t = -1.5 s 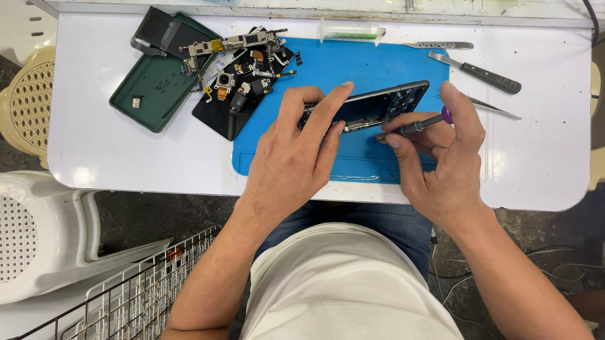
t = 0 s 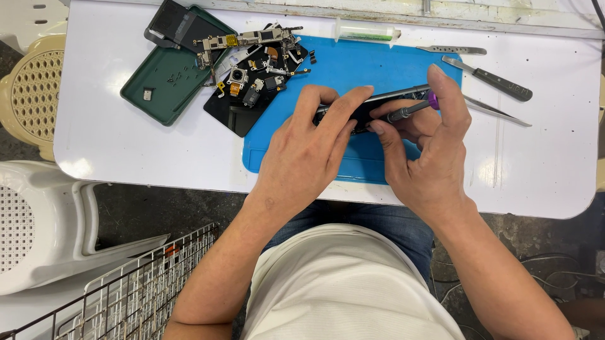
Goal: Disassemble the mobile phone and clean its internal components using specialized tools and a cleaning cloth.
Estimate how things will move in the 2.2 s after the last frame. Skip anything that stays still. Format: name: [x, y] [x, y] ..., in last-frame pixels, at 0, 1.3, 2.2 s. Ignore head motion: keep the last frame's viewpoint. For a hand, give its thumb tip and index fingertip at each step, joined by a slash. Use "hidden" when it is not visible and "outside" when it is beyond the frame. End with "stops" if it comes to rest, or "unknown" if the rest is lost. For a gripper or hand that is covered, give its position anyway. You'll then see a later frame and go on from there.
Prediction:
opened black smartphone: [373, 107] [362, 117] [365, 119]
precision screwdriver with purple cap: [406, 111] [378, 99] [381, 97]
left hand: [350, 118]/[366, 91] [344, 123]/[360, 95] [351, 129]/[354, 101]
right hand: [382, 123]/[436, 76] [374, 98]/[370, 74] [385, 97]/[371, 72]

